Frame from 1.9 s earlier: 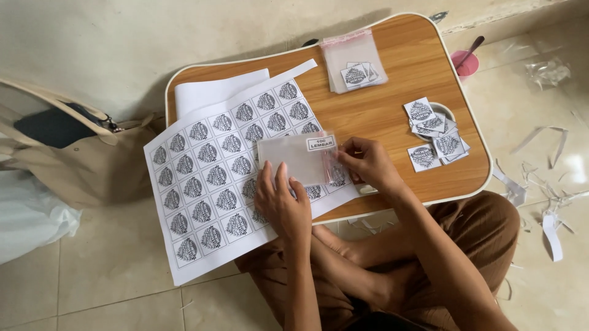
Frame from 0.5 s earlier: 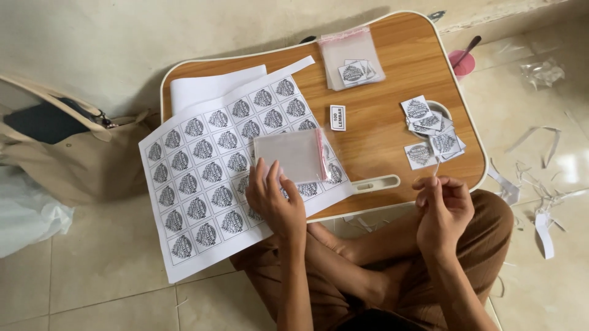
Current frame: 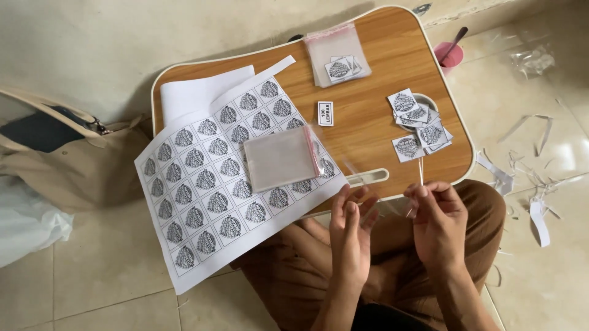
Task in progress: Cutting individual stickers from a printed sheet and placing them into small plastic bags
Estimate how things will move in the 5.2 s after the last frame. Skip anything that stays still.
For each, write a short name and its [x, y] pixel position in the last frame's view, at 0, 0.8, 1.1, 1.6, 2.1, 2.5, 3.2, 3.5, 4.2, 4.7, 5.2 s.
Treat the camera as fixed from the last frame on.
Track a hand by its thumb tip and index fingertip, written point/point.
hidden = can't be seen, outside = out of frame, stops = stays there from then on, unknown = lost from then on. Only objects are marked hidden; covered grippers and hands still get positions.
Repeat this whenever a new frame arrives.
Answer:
clear plastic bag with pink strip: [391, 188] [311, 215] [277, 212] [275, 212] [280, 213] [282, 213] [280, 213] [283, 212] [325, 201] [354, 193] [356, 210]
white "100 LEMBAR" label: [325, 113] [325, 113] [322, 114] [331, 130] [330, 153] [324, 160] stops
left hand: [352, 208]/[349, 185] [287, 218]/[285, 208] [250, 228]/[248, 219] [248, 227]/[246, 218] [254, 227]/[251, 217] [256, 227]/[254, 217] [257, 226]/[255, 217] [259, 224]/[258, 214] [316, 211]/[284, 192] [367, 215]/[355, 195] [372, 213]/[348, 185]
right hand: [424, 192]/[426, 189] [355, 152]/[352, 133] [325, 127]/[327, 108] [347, 127]/[344, 123] [346, 156]/[342, 148] [338, 161]/[332, 152] [338, 164]/[337, 160] [336, 165]/[334, 154] [362, 202]/[360, 201] [372, 205]/[362, 201] [360, 222]/[354, 201]

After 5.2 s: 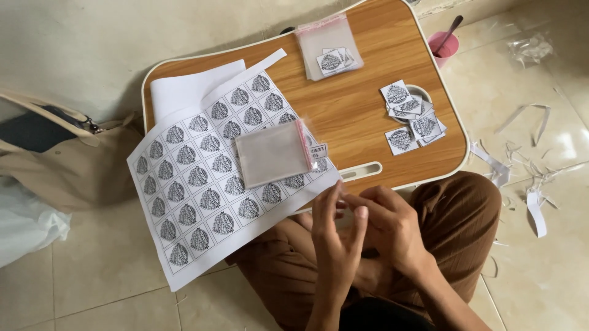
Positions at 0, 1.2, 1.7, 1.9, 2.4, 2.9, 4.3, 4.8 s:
clear plastic bag with pink strip: [350, 207] [359, 202] [353, 196] [353, 198] [360, 195] [368, 198] [357, 199] [361, 189]
left hand: [366, 209]/[342, 181] [338, 210]/[334, 184] [329, 210]/[325, 179] [337, 208]/[322, 171] [356, 200]/[335, 169] [359, 214]/[358, 176] [346, 199]/[331, 167] [352, 209]/[348, 167]
right hand: [354, 218]/[348, 197] [370, 214]/[364, 208] [400, 195]/[363, 191] [397, 196]/[358, 185] [408, 194]/[355, 184] [420, 191]/[367, 175] [406, 196]/[355, 180] [407, 200]/[363, 172]

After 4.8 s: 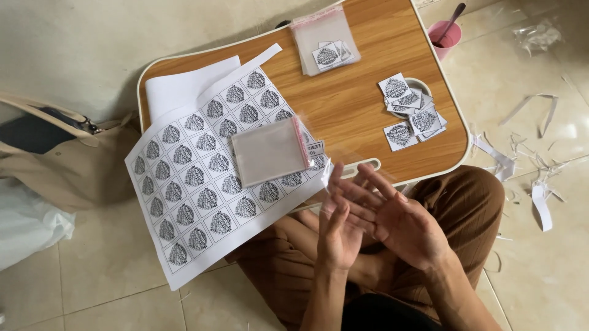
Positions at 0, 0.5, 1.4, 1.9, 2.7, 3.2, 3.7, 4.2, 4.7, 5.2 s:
clear plastic bag with pink strip: [354, 186] [323, 201] [323, 201] [323, 202] [322, 196] [339, 198] [347, 202] stops
cut square logo sticker: [399, 135] [399, 135] [399, 135] [396, 146] [364, 187] [347, 201] [342, 194] [333, 199] [337, 202] [338, 200]
left hand: [345, 206]/[342, 163] [315, 195]/[303, 162] [310, 194]/[301, 162] [308, 193]/[299, 162] [310, 188]/[301, 156] [327, 188]/[315, 153] [341, 192]/[329, 156] stops
right hand: [399, 196]/[357, 168] [400, 192]/[374, 179] [413, 160]/[442, 141] [396, 158]/[420, 148] [401, 191]/[413, 178] [379, 206]/[394, 193] [376, 207]/[382, 193] [392, 209]/[380, 189] [421, 210]/[392, 209] [420, 212]/[386, 211]

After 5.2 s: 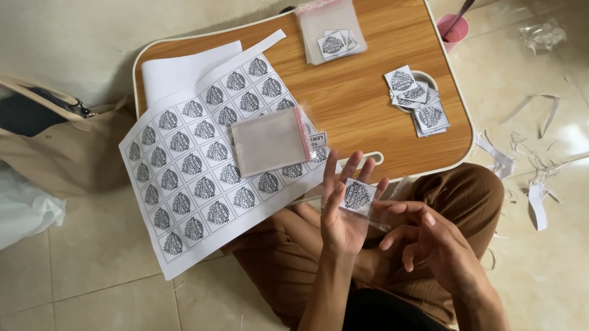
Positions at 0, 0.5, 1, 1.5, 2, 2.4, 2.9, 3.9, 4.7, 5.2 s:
clear plastic bag with pink strip: [354, 196] [349, 193] [353, 197] [355, 198] [359, 198] [360, 199] [367, 202] [369, 201] [360, 191] [362, 183]
cut square logo sticker: [357, 197] [352, 194] [356, 198] [359, 198] [359, 199] [359, 199] [352, 195] [353, 192] [343, 183] [355, 174]
left hand: [343, 188]/[333, 152] [339, 188]/[331, 150] [345, 191]/[337, 154] [348, 192]/[342, 155] [348, 192]/[344, 157] [348, 191]/[344, 156] [364, 197]/[359, 158] [320, 189]/[351, 155] [355, 187]/[361, 155] [349, 186]/[357, 156]
right hand: [428, 211]/[391, 209] [426, 211]/[390, 203] [420, 211]/[391, 197] [425, 210]/[400, 186] [417, 220]/[391, 198] [430, 219]/[395, 200] [429, 217]/[391, 198] [394, 218]/[404, 220] [388, 224]/[362, 196] [375, 221]/[364, 188]

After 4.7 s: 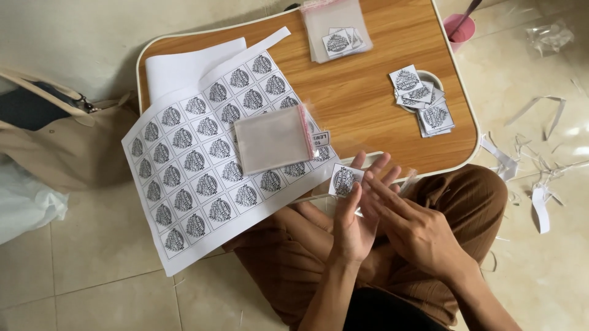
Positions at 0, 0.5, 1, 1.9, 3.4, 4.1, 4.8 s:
clear plastic bag with pink strip: [364, 189] [366, 181] [373, 180] [365, 200] [370, 207] [377, 207] [368, 200]
cut square logo sticker: [346, 181] [358, 173] [363, 168] [349, 188] [348, 194] [352, 194] [339, 191]
left hand: [358, 186]/[365, 153] [353, 184]/[360, 154] [374, 192]/[394, 166] [328, 185]/[334, 150] [360, 198]/[352, 158] [371, 204]/[363, 161] [340, 192]/[346, 160]
right hand: [391, 223]/[365, 195] [378, 220]/[367, 187] [378, 216]/[373, 179] [373, 240]/[359, 208] [411, 238]/[373, 216] [419, 231]/[379, 205] [407, 225]/[395, 198]

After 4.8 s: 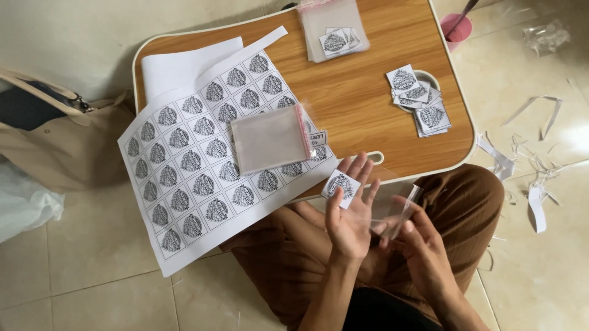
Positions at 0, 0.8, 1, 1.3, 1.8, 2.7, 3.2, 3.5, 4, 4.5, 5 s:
clear plastic bag with pink strip: [370, 199] [405, 221] [414, 214] [407, 192] [400, 129] [335, 27] stops
cut square logo sticker: [341, 188] [400, 243] [405, 236] [393, 211] [396, 156] [346, 33] [348, 38] stops
left hand: [342, 190]/[348, 158] [401, 222]/[384, 178] [399, 229]/[394, 211] [377, 205]/[378, 199] [318, 196]/[318, 183] [253, 234]/[256, 221] [253, 229]/[255, 217] [268, 182]/[267, 166] [321, 81]/[313, 62] [330, 76]/[320, 62] [324, 75]/[318, 55]
right hand: [408, 224]/[397, 197] [443, 215]/[432, 216] [447, 210]/[439, 212] [457, 194]/[443, 173] [412, 170]/[405, 175] [362, 31]/[361, 38] [370, 31]/[367, 41] [385, 30]/[382, 35] [383, 38]/[373, 40] [383, 35]/[370, 40] [375, 36]/[357, 54]

